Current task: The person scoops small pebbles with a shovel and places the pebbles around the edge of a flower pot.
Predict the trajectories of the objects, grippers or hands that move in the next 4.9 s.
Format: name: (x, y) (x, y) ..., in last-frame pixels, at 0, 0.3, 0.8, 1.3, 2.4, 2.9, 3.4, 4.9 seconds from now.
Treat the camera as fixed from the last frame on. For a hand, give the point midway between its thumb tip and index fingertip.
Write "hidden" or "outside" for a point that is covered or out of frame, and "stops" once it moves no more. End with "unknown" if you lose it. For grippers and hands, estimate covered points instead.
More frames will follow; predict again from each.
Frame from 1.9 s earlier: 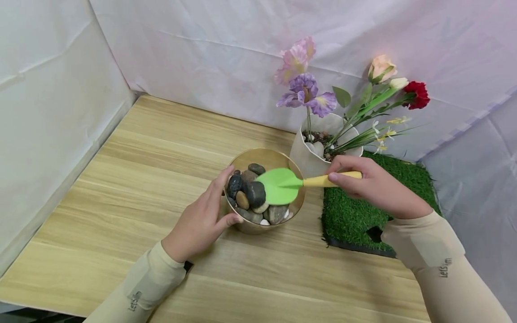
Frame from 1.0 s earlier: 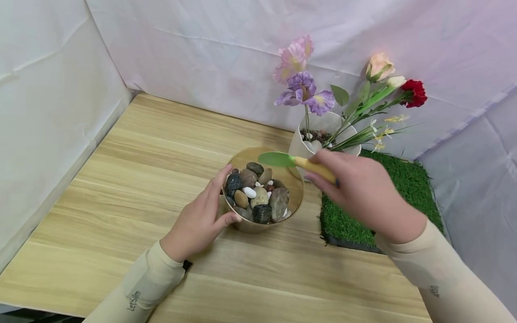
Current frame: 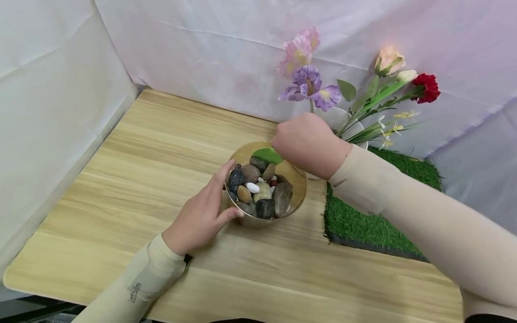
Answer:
green shovel with yellow handle: (273, 155) (275, 154) (271, 156) (264, 157) (293, 154) (284, 152) (278, 165) (294, 179)
right hand: (295, 142) (291, 147) (299, 152) (284, 153) (317, 154) (303, 157) (296, 169) (303, 155)

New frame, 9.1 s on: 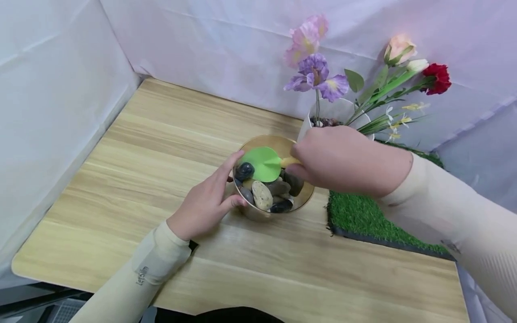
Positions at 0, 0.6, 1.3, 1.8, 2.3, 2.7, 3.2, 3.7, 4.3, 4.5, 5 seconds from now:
green shovel with yellow handle: (276, 163) (285, 177) (306, 177) (335, 159) (371, 138) (380, 132) (375, 136) (366, 135) (391, 122) (378, 125) (303, 164)
dark blue-black pebble: (245, 171) (244, 174) (262, 166) (291, 142) (334, 110) (349, 102) (343, 112) (327, 123) stops
right hand: (301, 172) (312, 181) (340, 182) (370, 170) (404, 154) (406, 148) (397, 149) (385, 145) (418, 134) (410, 136) (332, 174)

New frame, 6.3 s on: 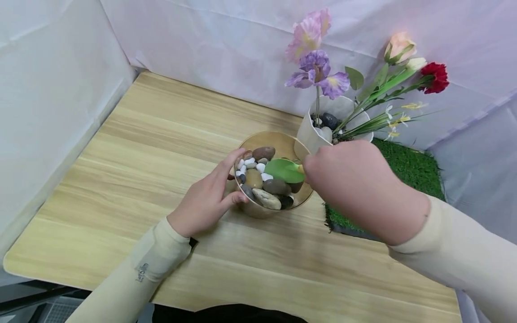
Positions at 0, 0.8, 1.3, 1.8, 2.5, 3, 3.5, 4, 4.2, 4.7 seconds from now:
green shovel with yellow handle: (295, 171) (297, 169) (291, 173) (292, 173) (301, 166) (287, 184) (290, 182) (295, 185) (292, 167) (300, 144)
right hand: (333, 176) (318, 179) (311, 184) (316, 188) (334, 180) (328, 191) (307, 195) (314, 185) (314, 176) (327, 156)

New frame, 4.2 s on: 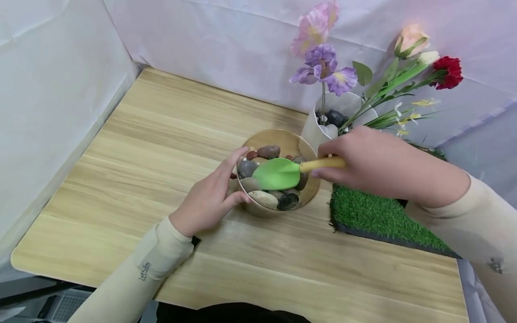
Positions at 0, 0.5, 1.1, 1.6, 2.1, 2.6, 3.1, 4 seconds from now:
green shovel with yellow handle: (296, 169) (305, 143) (288, 161) (296, 167) (298, 170) (306, 179) (315, 173) (384, 126)
small white pebble: hidden hidden hidden (269, 181) (265, 178) (268, 180) (271, 164) (342, 102)
right hand: (319, 177) (333, 157) (326, 168) (310, 177) (315, 170) (328, 178) (344, 174) (423, 133)

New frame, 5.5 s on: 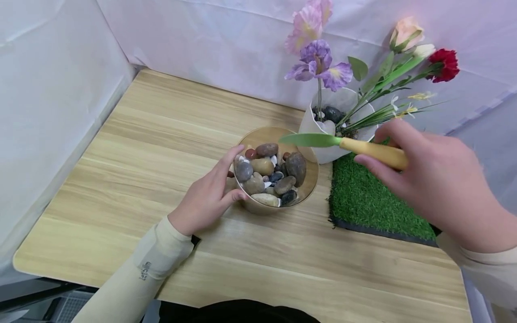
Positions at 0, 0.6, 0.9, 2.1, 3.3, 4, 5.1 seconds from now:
green shovel with yellow handle: (333, 141) (301, 176) (305, 180) (356, 204) (275, 155) (273, 159) (264, 140)
left hand: (245, 169) (248, 169) (245, 169) (365, 230) (274, 127) (270, 138) (261, 126)
right hand: (372, 153) (325, 189) (326, 189) (370, 213) (358, 211) (353, 215) (302, 179)

